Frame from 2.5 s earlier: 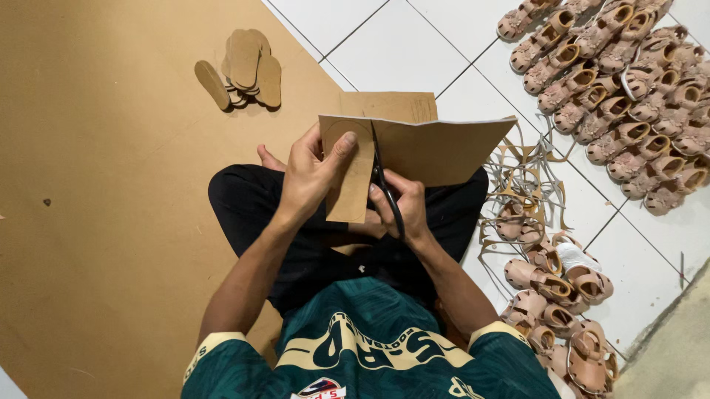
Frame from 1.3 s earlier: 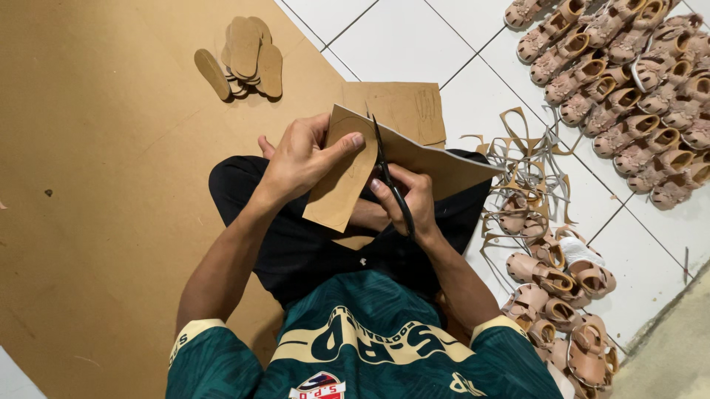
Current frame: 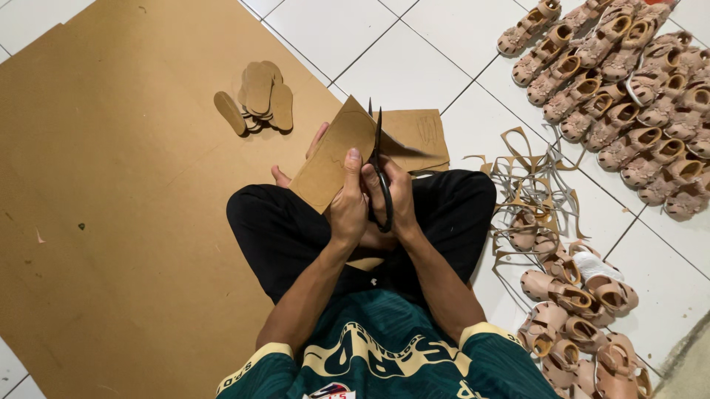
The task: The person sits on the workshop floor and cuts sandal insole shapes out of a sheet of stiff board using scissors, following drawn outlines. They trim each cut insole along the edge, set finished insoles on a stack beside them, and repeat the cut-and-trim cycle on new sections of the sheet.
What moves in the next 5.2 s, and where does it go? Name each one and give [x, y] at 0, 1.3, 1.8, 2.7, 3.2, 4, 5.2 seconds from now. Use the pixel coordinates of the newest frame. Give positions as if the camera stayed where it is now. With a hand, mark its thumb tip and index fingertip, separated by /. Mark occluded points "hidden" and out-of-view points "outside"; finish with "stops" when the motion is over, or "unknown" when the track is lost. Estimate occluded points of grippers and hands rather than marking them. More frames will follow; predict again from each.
black scissors: [376, 161] [377, 167] [378, 163] [383, 171] [384, 174] [374, 162] [381, 173]
tan insole piece with grey back: [335, 153] [321, 149] [323, 154] [320, 148] [321, 141] [319, 137] [323, 121]
left hand: [354, 155]/[365, 169] [348, 141]/[335, 113] [352, 148]/[343, 122] [352, 150]/[349, 124] [345, 148]/[345, 125] [346, 147]/[351, 156] [345, 147]/[345, 146]
right hand: [363, 167]/[362, 167] [363, 177]/[364, 182] [365, 171]/[366, 172] [370, 179]/[366, 171] [369, 185]/[369, 180] [362, 171]/[361, 168] [370, 183]/[364, 176]

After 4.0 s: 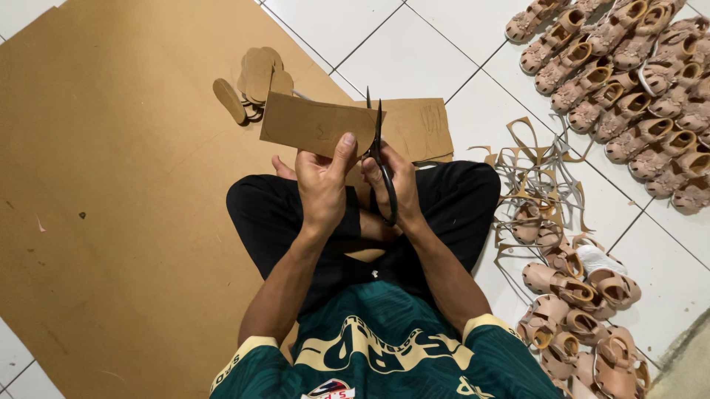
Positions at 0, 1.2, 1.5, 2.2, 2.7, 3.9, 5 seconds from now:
black scissors: [376, 153] [384, 163] [385, 165] [375, 168] [376, 170] [376, 182] [392, 186]
tan insole piece with grey back: [321, 126] [325, 110] [326, 108] [329, 109] [329, 117] [333, 128] [355, 141]
left hand: [348, 137]/[353, 146] [347, 137]/[347, 136] [349, 136]/[350, 138] [336, 128]/[329, 105] [339, 136]/[334, 111] [328, 127]/[323, 103] [351, 145]/[346, 122]
right hand: [364, 162]/[363, 159] [372, 174]/[366, 167] [374, 181]/[369, 173] [365, 179]/[359, 164] [363, 180]/[362, 170] [369, 192]/[363, 171] [374, 187]/[373, 184]

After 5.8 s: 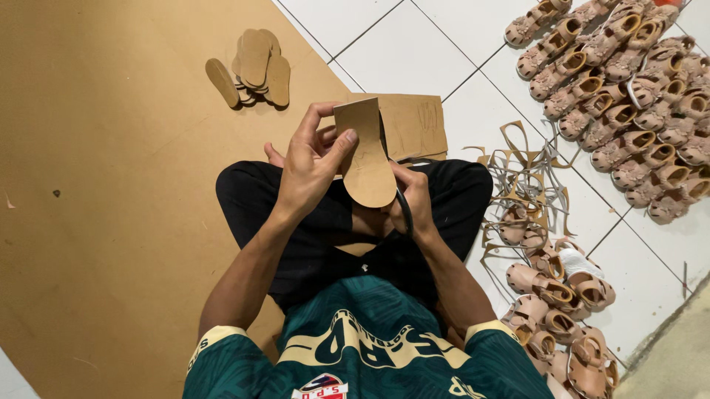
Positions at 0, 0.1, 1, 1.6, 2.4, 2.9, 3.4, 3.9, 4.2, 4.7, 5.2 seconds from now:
black scissors: [395, 184] [396, 185] [395, 178] [391, 172] [392, 171] [388, 172] [390, 174] [374, 158] [369, 147] [373, 148] [379, 155]
tan insole piece with grey back: [364, 152] [364, 151] [368, 162] [368, 172] [363, 183] [355, 183] [346, 179] [325, 139] stops
left hand: [352, 132]/[347, 112] [353, 131]/[347, 112] [366, 137]/[364, 113] [369, 147]/[371, 125] [368, 160]/[357, 110] [366, 158]/[351, 131] [364, 159]/[354, 132] [355, 134]/[329, 98] [344, 121]/[330, 91] [351, 130]/[336, 98] [353, 130]/[345, 97]
right hand: [380, 180]/[370, 170] [382, 179]/[371, 169] [369, 179]/[371, 155] [373, 180]/[373, 158] [379, 178]/[377, 165] [375, 183]/[374, 172] [378, 190]/[375, 179] [359, 161]/[356, 157] [360, 158]/[357, 136] [362, 160]/[356, 148] [367, 165]/[359, 154]

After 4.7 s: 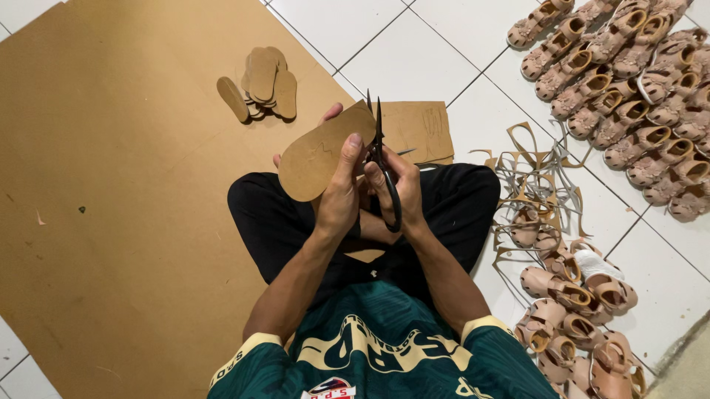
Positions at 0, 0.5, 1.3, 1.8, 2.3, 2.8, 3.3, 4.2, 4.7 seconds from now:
tan insole piece with grey back: [326, 152] [326, 149] [322, 142] [325, 146] [323, 142] [321, 136] [309, 90] [325, 107] [325, 106]
left hand: [354, 138]/[339, 108] [356, 138]/[348, 107] [345, 131]/[338, 108] [352, 137]/[347, 112] [351, 139]/[348, 118] [349, 141]/[348, 119] [343, 103]/[345, 106] [360, 124]/[362, 126] [357, 127]/[358, 126]
right hand: [367, 168]/[361, 156] [371, 172]/[364, 161] [367, 172]/[363, 150] [369, 167]/[366, 167] [370, 172]/[368, 173] [373, 177]/[367, 170] [371, 168]/[366, 130] [373, 158]/[372, 161] [372, 167]/[371, 165]

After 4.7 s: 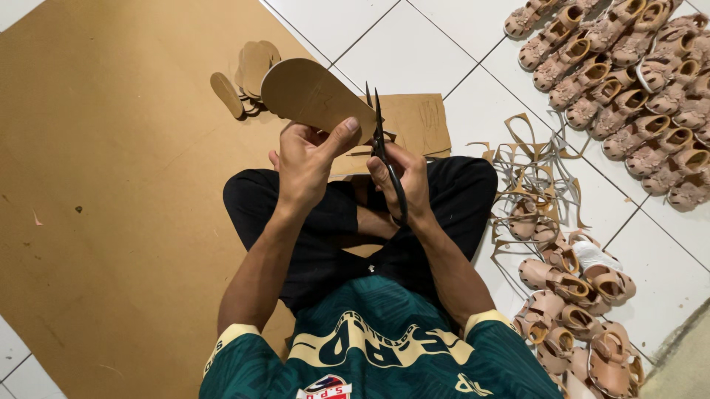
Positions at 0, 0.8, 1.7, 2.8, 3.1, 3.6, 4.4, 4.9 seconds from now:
black scissors: [379, 151] [380, 157] [381, 167] [386, 169] [398, 172] [392, 190] [429, 143] [451, 133]
tan insole piece with grey back: [318, 101] [318, 99] [327, 109] [329, 118] [319, 124] [322, 149] [380, 163] [400, 130]
left hand: [352, 122]/[353, 121] [349, 127]/[349, 124] [343, 128]/[339, 115] [343, 137]/[342, 126] [333, 138]/[333, 128] [338, 162]/[337, 145] [338, 170]/[340, 189] [350, 176]/[365, 162]
right hand: [367, 162]/[367, 160] [366, 171]/[363, 161] [368, 183]/[365, 164] [372, 179]/[377, 185] [379, 180]/[384, 164] [369, 214]/[386, 174] [396, 159]/[407, 140] [415, 135]/[430, 121]

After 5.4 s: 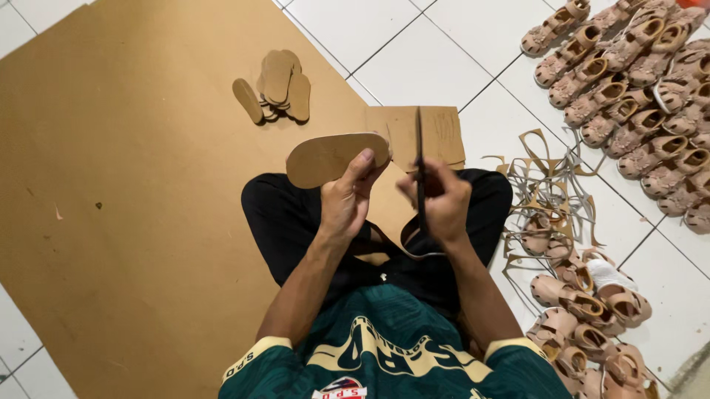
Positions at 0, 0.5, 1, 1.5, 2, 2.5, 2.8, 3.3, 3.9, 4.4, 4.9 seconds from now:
black scissors: [420, 177] [409, 196] [413, 197] [424, 174] [423, 171] [414, 184] [399, 202] [399, 208] [413, 174] [411, 207] [413, 219]
tan insole piece with grey back: [337, 160] [336, 169] [331, 171] [372, 186] [362, 180] [345, 167] [332, 169] [330, 174] [366, 185] [359, 199] [361, 207]
left hand: [365, 158]/[368, 146] [360, 168]/[362, 157] [360, 172]/[362, 160] [348, 170]/[339, 154] [356, 186]/[355, 187] [346, 171]/[337, 151] [333, 173]/[319, 152] [333, 180]/[322, 158] [337, 179]/[324, 157] [351, 186]/[330, 167] [357, 200]/[335, 178]
right hand: [395, 179]/[413, 159] [386, 219]/[409, 179] [396, 224]/[415, 184] [392, 191]/[406, 172] [404, 181]/[404, 169] [390, 191]/[401, 172] [383, 225]/[400, 188] [382, 238]/[398, 201] [382, 201]/[393, 180] [396, 223]/[407, 189] [400, 237]/[410, 205]

